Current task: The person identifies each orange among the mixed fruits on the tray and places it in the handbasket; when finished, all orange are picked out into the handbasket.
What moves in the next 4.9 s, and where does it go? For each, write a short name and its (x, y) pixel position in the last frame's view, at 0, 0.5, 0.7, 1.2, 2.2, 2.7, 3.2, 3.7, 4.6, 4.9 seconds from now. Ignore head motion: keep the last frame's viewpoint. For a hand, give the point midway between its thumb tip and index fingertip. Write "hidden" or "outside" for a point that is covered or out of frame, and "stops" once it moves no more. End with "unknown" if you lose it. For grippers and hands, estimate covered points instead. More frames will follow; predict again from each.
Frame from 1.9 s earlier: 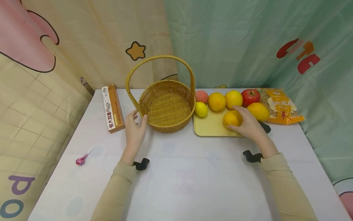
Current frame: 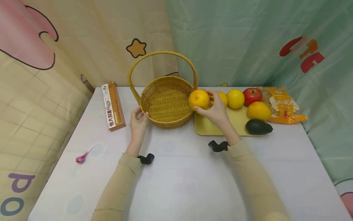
orange: (199, 100) (168, 105) (161, 107) (156, 108) stops
right hand: (199, 99) (166, 103) (158, 106) (155, 108) (189, 96) (213, 93) (220, 94) (219, 97) (218, 98) (216, 96)

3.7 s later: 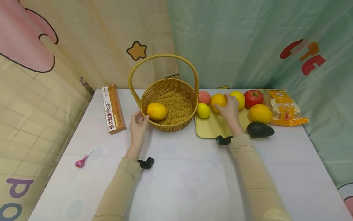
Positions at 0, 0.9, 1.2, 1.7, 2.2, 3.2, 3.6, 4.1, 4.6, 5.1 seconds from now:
orange: (219, 103) (219, 102) (218, 99) (192, 105) (174, 111) (160, 116) stops
right hand: (220, 99) (219, 100) (217, 98) (192, 102) (172, 109) (159, 115) (160, 114) (177, 105) (210, 99) (232, 95)

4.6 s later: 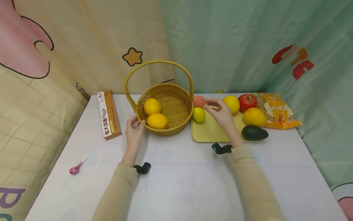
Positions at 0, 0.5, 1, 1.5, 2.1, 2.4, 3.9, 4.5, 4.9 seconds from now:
yellowish orange: (231, 104) (231, 104) (230, 105) (230, 105) (225, 105) (224, 106) (181, 103) (170, 104) (170, 104)
right hand: (204, 103) (227, 99) (232, 97) (231, 98) (227, 102) (226, 103) (180, 101) (170, 103) (171, 102)

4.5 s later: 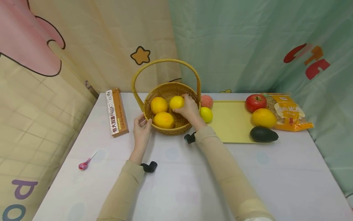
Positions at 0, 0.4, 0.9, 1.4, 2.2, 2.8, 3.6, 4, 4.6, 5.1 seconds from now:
orange: (264, 118) (264, 118) (264, 118) (264, 118) (264, 118) (264, 118) (263, 112) (234, 104) (190, 106) (184, 110)
right hand: (176, 102) (177, 101) (188, 98) (229, 102) (270, 108) (266, 113) (267, 108) (238, 99) (191, 103) (182, 108)

